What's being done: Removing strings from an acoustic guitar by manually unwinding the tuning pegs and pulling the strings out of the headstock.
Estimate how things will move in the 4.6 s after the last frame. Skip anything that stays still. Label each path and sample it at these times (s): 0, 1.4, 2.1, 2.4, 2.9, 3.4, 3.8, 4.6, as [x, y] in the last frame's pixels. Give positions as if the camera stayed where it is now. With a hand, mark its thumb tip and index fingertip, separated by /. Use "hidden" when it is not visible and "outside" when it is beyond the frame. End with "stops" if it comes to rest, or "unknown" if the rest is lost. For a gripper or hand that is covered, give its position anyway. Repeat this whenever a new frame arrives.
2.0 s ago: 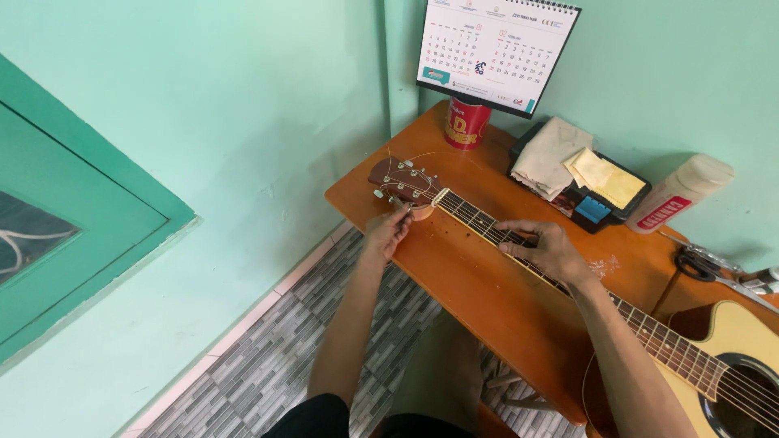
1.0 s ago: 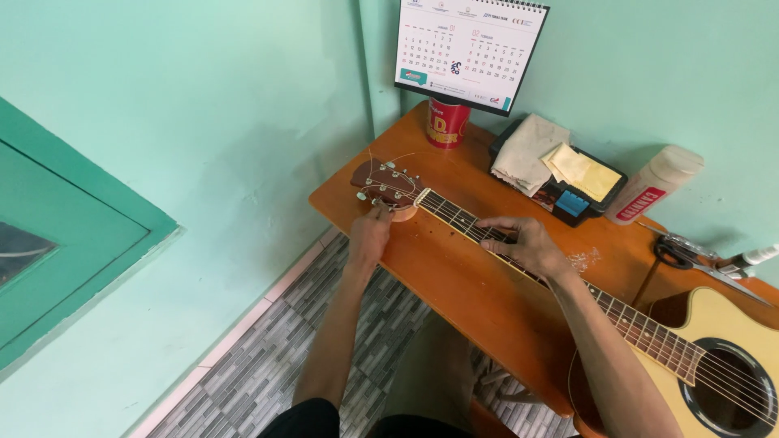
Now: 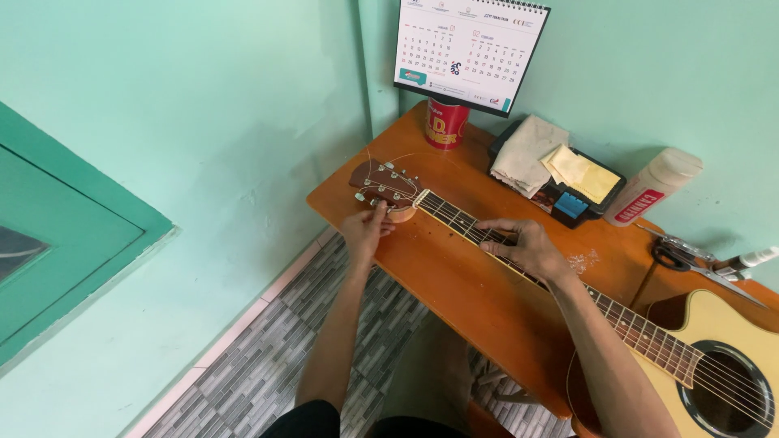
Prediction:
left hand: [385, 202]/[386, 215] [390, 217]/[389, 216] [389, 209]/[389, 215] [391, 219]/[392, 213] [388, 208]/[391, 218] stops

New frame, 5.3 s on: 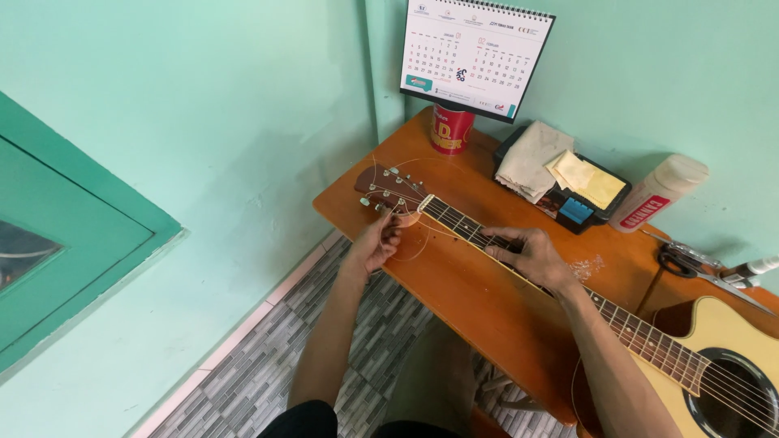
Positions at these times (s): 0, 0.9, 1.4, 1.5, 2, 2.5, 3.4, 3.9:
bronze guitar string: [600, 318] [600, 318] [600, 318] [600, 318] [600, 318] [600, 318] [600, 318] [549, 308]
right hand: [481, 251]/[479, 231] [482, 250]/[480, 230] [482, 250]/[479, 231] [482, 252]/[479, 232] [481, 252]/[479, 231] [481, 252]/[479, 232] [455, 255]/[451, 244] [433, 227]/[436, 228]

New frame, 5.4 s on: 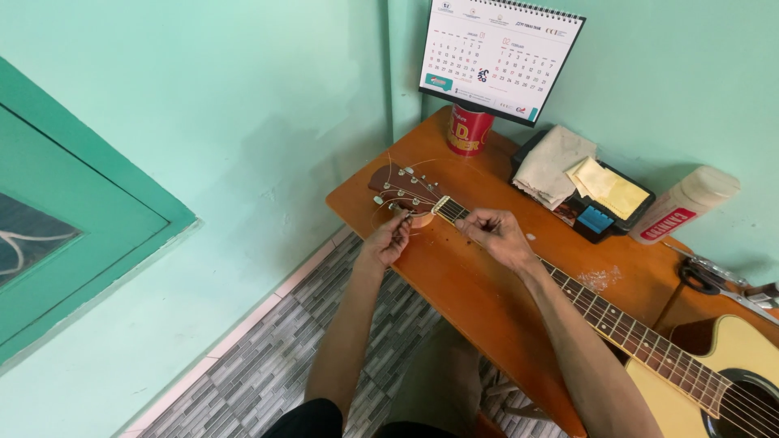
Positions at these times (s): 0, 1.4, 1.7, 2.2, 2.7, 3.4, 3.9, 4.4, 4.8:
bronze guitar string: [577, 310] [544, 317] [552, 322] [570, 328] [561, 326] [491, 390] stops
left hand: [405, 211]/[409, 218] [411, 214]/[408, 218] [411, 215]/[408, 217] [408, 216]/[409, 217] [409, 214]/[406, 217] [407, 215]/[405, 218] [405, 215]/[403, 218] [387, 205]/[391, 214] [392, 200]/[400, 211]
right hand: [459, 228]/[461, 235] [526, 221]/[526, 232] [543, 224]/[542, 236] [619, 213]/[622, 238] [529, 236]/[524, 242] [457, 313]/[445, 294] [471, 260]/[458, 224] [452, 236]/[437, 203] [450, 232]/[430, 205]

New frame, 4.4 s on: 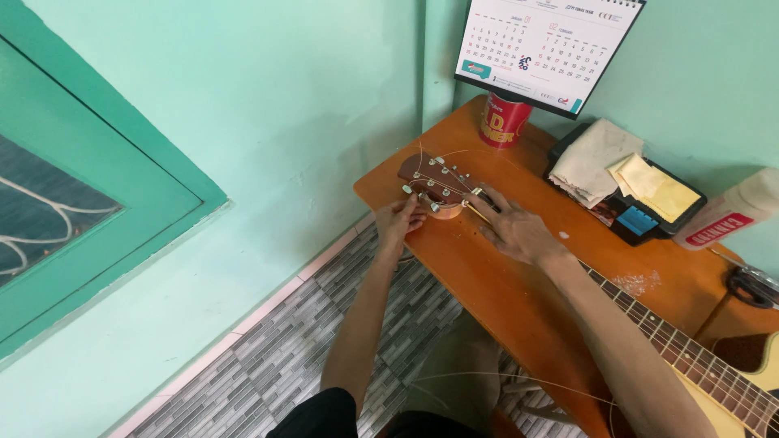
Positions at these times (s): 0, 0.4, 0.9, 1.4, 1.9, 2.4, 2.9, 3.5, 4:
right hand: [483, 229]/[468, 194] [480, 224]/[462, 195] [497, 236]/[479, 203] [501, 241]/[483, 207] [504, 244]/[489, 215] stops

